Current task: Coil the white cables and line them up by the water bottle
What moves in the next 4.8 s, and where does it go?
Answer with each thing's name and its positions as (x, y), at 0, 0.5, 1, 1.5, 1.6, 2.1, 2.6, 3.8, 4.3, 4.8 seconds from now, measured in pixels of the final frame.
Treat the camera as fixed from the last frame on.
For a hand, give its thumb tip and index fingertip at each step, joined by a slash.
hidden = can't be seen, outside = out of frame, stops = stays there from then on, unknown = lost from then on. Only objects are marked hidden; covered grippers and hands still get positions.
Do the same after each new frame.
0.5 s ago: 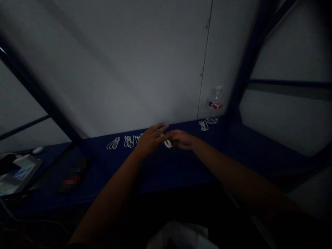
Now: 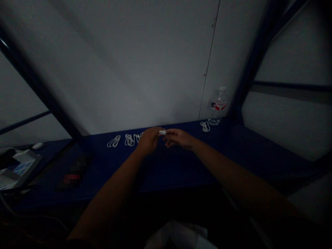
white cable: (163, 132) (174, 129) (183, 127) (190, 125) (198, 120) (196, 125) hidden (196, 126) stops
white cable: (139, 137) (139, 137) (139, 137) (139, 137) (139, 137) (143, 134) (143, 136) (158, 151) (157, 150) (168, 136)
left hand: (160, 135)/(165, 131) (163, 144)/(164, 141) (168, 147)/(172, 133) (168, 141)/(165, 126) (166, 140)/(163, 127) (150, 131)/(150, 127) (144, 139)/(145, 138) (157, 154)/(160, 147) (154, 146)/(157, 142) (160, 135)/(161, 138)
right hand: (166, 137)/(162, 135) (164, 145)/(161, 143) (166, 145)/(166, 145) (194, 124)/(193, 124) (200, 120)/(199, 119) (195, 127)/(196, 125) (184, 130)/(183, 128) (166, 156)/(163, 153) (164, 156)/(163, 155) (167, 131)/(167, 134)

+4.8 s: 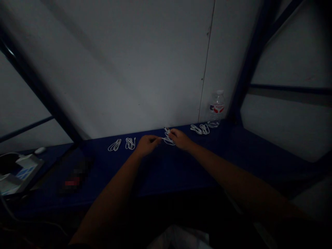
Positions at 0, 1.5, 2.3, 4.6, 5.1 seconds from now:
white cable: (168, 139) (164, 144) (163, 143) (181, 140) (184, 138)
left hand: (161, 138)/(161, 141) (162, 137)/(162, 140) (161, 136)/(161, 139) (133, 140)/(132, 141) (150, 153)/(149, 149)
right hand: (167, 135)/(167, 137) (165, 136)/(166, 137) (166, 136)/(168, 136) (242, 112)/(243, 110) (236, 110)/(236, 108)

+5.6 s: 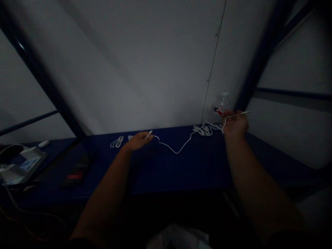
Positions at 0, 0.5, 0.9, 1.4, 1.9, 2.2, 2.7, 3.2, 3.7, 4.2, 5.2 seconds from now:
white cable: (188, 140) (176, 129) (174, 145) (180, 144) (176, 139) (168, 137) (167, 145) (160, 135) (154, 130) (155, 139) (156, 135)
left hand: (153, 138)/(151, 142) (145, 124)/(148, 128) (158, 151)/(156, 146) (164, 162)/(160, 159) (153, 129)/(153, 130) (138, 122)/(143, 125) (155, 135)/(152, 137) (152, 131)/(162, 141) (138, 121)/(144, 125) unknown

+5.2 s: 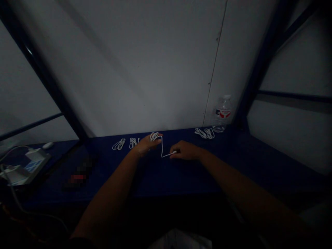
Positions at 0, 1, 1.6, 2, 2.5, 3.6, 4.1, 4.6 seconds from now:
white cable: (158, 138) (169, 146) (169, 145) (165, 140) (168, 150) (165, 141) (166, 143) (167, 144)
left hand: (161, 141)/(162, 137) (172, 156)/(170, 139) (172, 150)/(165, 135) (164, 135)/(174, 142) (177, 159)/(176, 156) (169, 144)/(166, 149) (170, 147)/(168, 151) (171, 148)/(168, 151)
right hand: (171, 158)/(170, 157) (172, 141)/(169, 137) (170, 143)/(170, 144) (167, 147)/(165, 143) (169, 147)/(169, 147) (205, 138)/(204, 138) (206, 144)/(206, 145) (205, 147)/(205, 146)

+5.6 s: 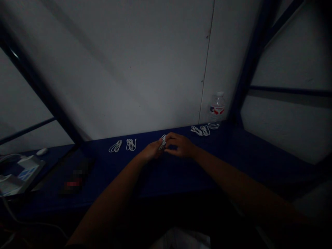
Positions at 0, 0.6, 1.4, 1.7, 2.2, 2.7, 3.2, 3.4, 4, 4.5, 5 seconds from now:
white cable: (163, 142) (169, 149) (168, 150) (168, 147) (168, 147) (165, 142) (162, 145) (163, 145) (163, 147) (160, 149) (162, 150)
left hand: (163, 138)/(164, 148) (168, 147)/(168, 154) (168, 148)/(171, 151) (168, 146)/(168, 154) (168, 146)/(167, 154) (163, 139)/(165, 148) (162, 137)/(167, 148) (163, 137)/(167, 146) (165, 140)/(165, 150) (163, 139)/(162, 152) (164, 140)/(166, 153)
right hand: (167, 150)/(166, 147) (166, 155)/(160, 144) (167, 158)/(159, 145) (167, 155)/(161, 142) (167, 154)/(162, 143) (166, 148)/(164, 143) (166, 144)/(164, 145) (166, 146)/(165, 146) (167, 147)/(165, 146) (168, 146)/(163, 143) (167, 147)/(164, 147)

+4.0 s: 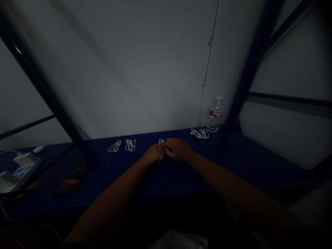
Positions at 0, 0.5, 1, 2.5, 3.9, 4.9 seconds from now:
left hand: (164, 142)/(164, 152) (163, 141)/(161, 154) (164, 141)/(165, 155) (164, 152)/(164, 156) (165, 141)/(165, 145) (163, 143)/(163, 151)

